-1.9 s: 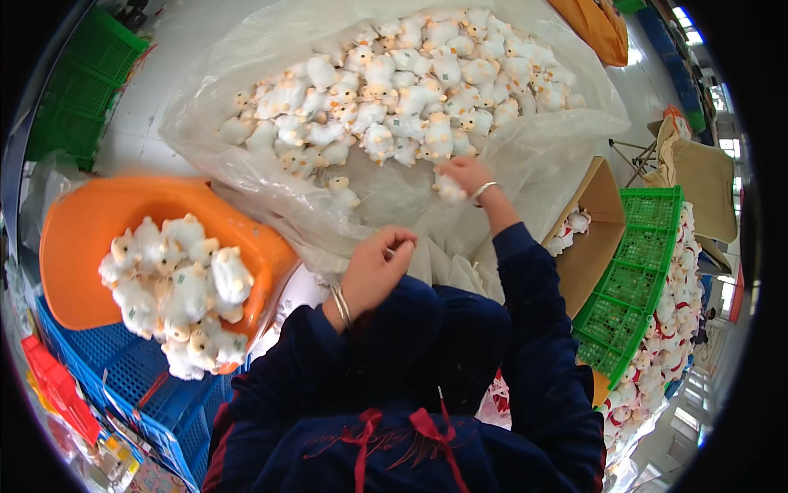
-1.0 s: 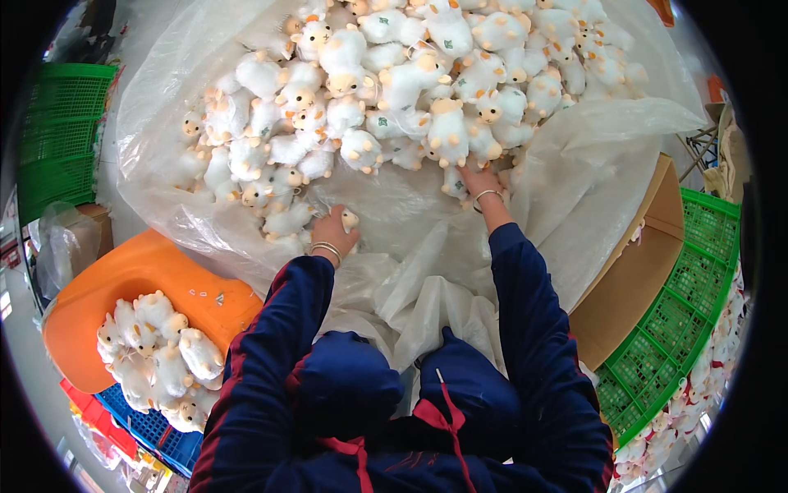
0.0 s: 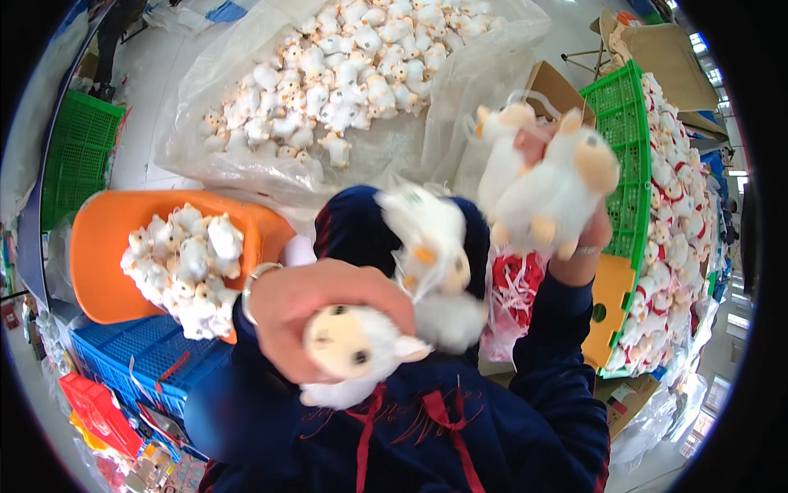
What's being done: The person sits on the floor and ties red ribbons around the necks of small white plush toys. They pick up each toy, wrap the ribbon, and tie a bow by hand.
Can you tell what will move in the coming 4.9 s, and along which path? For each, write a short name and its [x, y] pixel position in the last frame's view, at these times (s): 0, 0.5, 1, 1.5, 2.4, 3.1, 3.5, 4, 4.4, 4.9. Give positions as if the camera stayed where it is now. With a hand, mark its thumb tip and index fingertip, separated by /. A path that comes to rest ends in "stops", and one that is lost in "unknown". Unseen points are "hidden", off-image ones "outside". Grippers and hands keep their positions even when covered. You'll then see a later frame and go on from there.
white plush lamb: [355, 352] [353, 322] [378, 239] [418, 278] stops
white plush lamb: [425, 240] [380, 308] stops
white plush lamb: [507, 154] [432, 311] [405, 335] [425, 347] stops
white plush lamb: [560, 185] [446, 365] [393, 381] stops
bunch of red ribbons: [515, 281] [515, 281] [515, 281] [511, 271] [529, 296] [536, 281] [546, 299] [594, 304] [543, 293] [560, 299]
left hand: [333, 386]/[411, 328] [359, 321]/[359, 284] [391, 249]/[359, 184] [410, 293]/[426, 246] [364, 237]/[382, 227] [336, 229]/[354, 227] [326, 222]/[344, 224] [312, 226]/[330, 227] [306, 222]/[323, 224] [320, 216]/[338, 216]
right hand: [590, 190]/[537, 122] [460, 381]/[424, 332] [429, 375]/[428, 371] [517, 260]/[518, 263] [586, 271]/[579, 284] [559, 288]/[557, 288] [586, 301]/[581, 296] [648, 310]/[648, 295] [576, 299]/[585, 279] [622, 304]/[619, 292]

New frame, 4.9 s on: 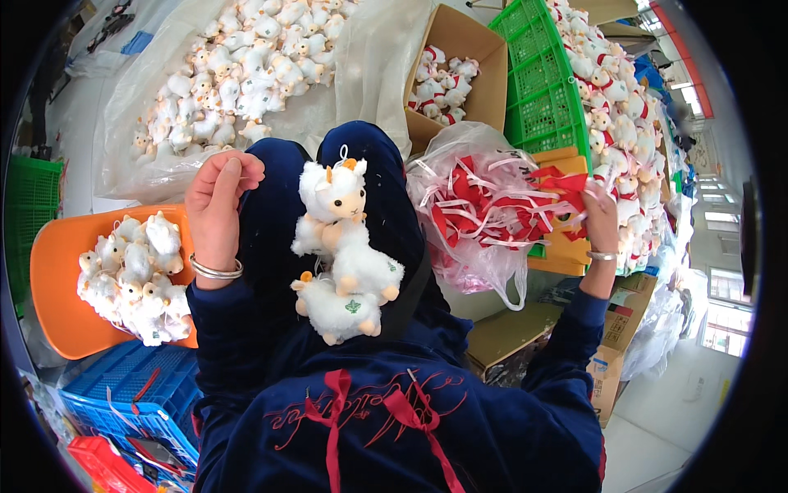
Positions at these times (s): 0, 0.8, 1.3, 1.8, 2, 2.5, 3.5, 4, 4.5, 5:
white plush lamb: [334, 195] [334, 195] [334, 195] [334, 195] [334, 195] [334, 195] [334, 195] [324, 203] [338, 223] [330, 206]
bunch of red ribbons: [517, 207] [562, 301] [325, 286] [318, 292] [292, 304] [322, 294] [313, 289] stops
red ribbon with pink ties: hidden hidden [445, 242] [394, 159] [412, 149] [433, 149] [334, 125] [285, 130] [342, 192] [336, 188]
left hand: [229, 159]/[246, 156] [184, 164]/[233, 159] [383, 294]/[388, 264] [354, 266]/[354, 254] [217, 212]/[223, 200] [334, 323]/[326, 301] [318, 111]/[329, 104] [293, 100]/[305, 102] [351, 181]/[350, 173] [306, 215]/[323, 201]
right hand: [586, 194]/[578, 185] [606, 317]/[600, 259] [478, 158]/[455, 161] [468, 76]/[444, 85] [487, 77]/[462, 83] [488, 86]/[467, 88] [416, 83]/[409, 73] [340, 227]/[331, 183] [372, 240]/[364, 220] [362, 202]/[347, 187]

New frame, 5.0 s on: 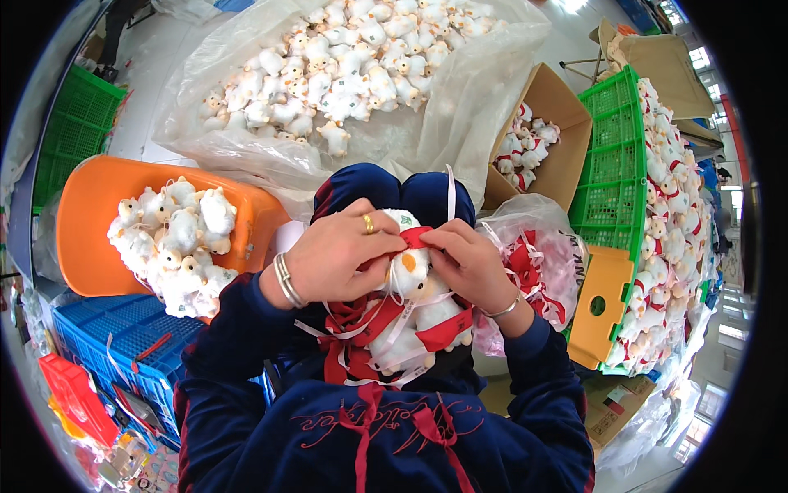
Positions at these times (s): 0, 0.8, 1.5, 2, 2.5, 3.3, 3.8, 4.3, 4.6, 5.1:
white plush lamb: [408, 255] [407, 259] [416, 203] [417, 208] [443, 164] [409, 204] [410, 202] [407, 197] stops
red ribbon with pink ties: [416, 237] [416, 238] [390, 203] [386, 216] [396, 177] [384, 205] [413, 203] [409, 196] stops
left hand: [381, 255]/[403, 248] [386, 283]/[396, 257] [378, 202]/[387, 190] [396, 217]/[396, 213] [424, 186]/[413, 170] [405, 217]/[397, 194] [409, 207]/[401, 198] [403, 203]/[378, 207] [393, 208]/[389, 207] [397, 193]/[392, 192]
right hand: [433, 255]/[426, 238] [433, 277]/[425, 249] [409, 223]/[409, 190] [409, 224]/[418, 193] [457, 184]/[439, 144] [421, 210]/[417, 194] [426, 207]/[432, 200] [427, 197]/[432, 193] [428, 196]/[430, 189] [418, 200]/[416, 190]

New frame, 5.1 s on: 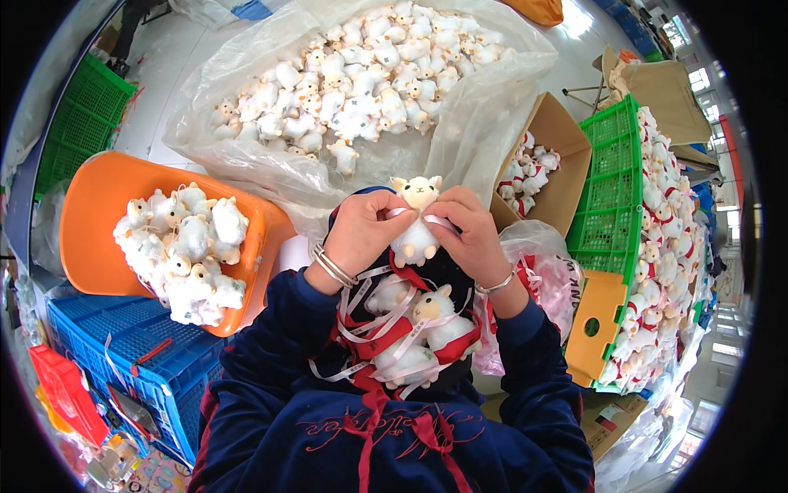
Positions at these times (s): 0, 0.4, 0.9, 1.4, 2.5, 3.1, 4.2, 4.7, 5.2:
red ribbon with pink ties: [417, 217] [425, 216] [410, 201] [419, 217] [436, 215] [436, 207] [440, 219] [427, 229] [430, 228]
left hand: [410, 216]/[405, 215] [418, 209]/[418, 213] [426, 219]/[430, 213] [430, 216]/[430, 207] [432, 214]/[431, 207] [432, 208]/[426, 199] [429, 228]/[431, 221] [418, 232]/[423, 225] [426, 238]/[427, 235]
right hand: [430, 224]/[429, 215] [434, 225]/[431, 214] [428, 210]/[424, 203] [440, 210]/[433, 196] [462, 228]/[452, 229] [447, 215]/[444, 214] [475, 191]/[465, 210] [430, 232]/[443, 223] [431, 230]/[435, 223]

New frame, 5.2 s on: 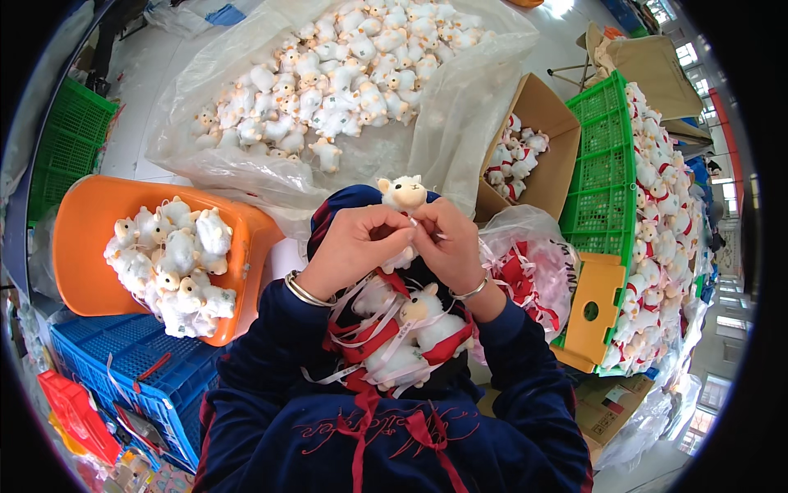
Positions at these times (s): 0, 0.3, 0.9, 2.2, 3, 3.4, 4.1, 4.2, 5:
red ribbon with pink ties: [411, 223] [418, 218] [420, 218] [423, 215] [423, 215] [432, 220] [432, 216] [431, 217] [428, 225]
left hand: [408, 234]/[409, 231] [411, 228]/[408, 225] [411, 229]/[414, 224] [414, 222]/[414, 219] [418, 222]/[420, 216] [422, 225]/[429, 215] [420, 225]/[424, 217] [419, 225]/[422, 218] [413, 226]/[411, 227]
right hand: [413, 225]/[417, 218] [420, 224]/[422, 219] [423, 219]/[425, 218] [432, 217]/[434, 214] [428, 213]/[427, 215] [442, 216]/[443, 217] [441, 209]/[442, 208] [440, 210]/[442, 211] [499, 199]/[481, 223]

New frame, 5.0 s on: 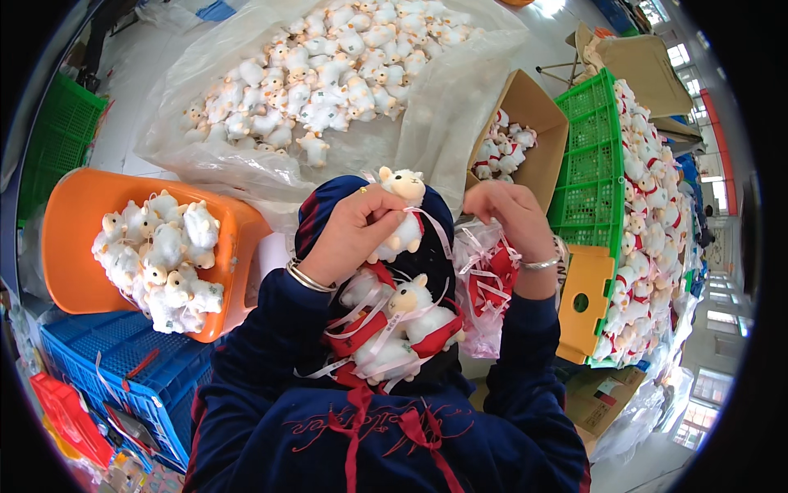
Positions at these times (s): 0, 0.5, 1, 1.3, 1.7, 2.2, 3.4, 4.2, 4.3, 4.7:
left hand: [400, 216]/[398, 218] [399, 216]/[399, 213] [402, 212]/[405, 206] stops
right hand: [486, 188]/[469, 213] [420, 219]/[417, 232] [417, 209]/[414, 203] [421, 209]/[418, 203] [424, 204]/[425, 199] [417, 199]/[422, 198] [418, 208]/[415, 203] [416, 210]/[421, 198] [418, 211]/[422, 198] [448, 195]/[448, 176]

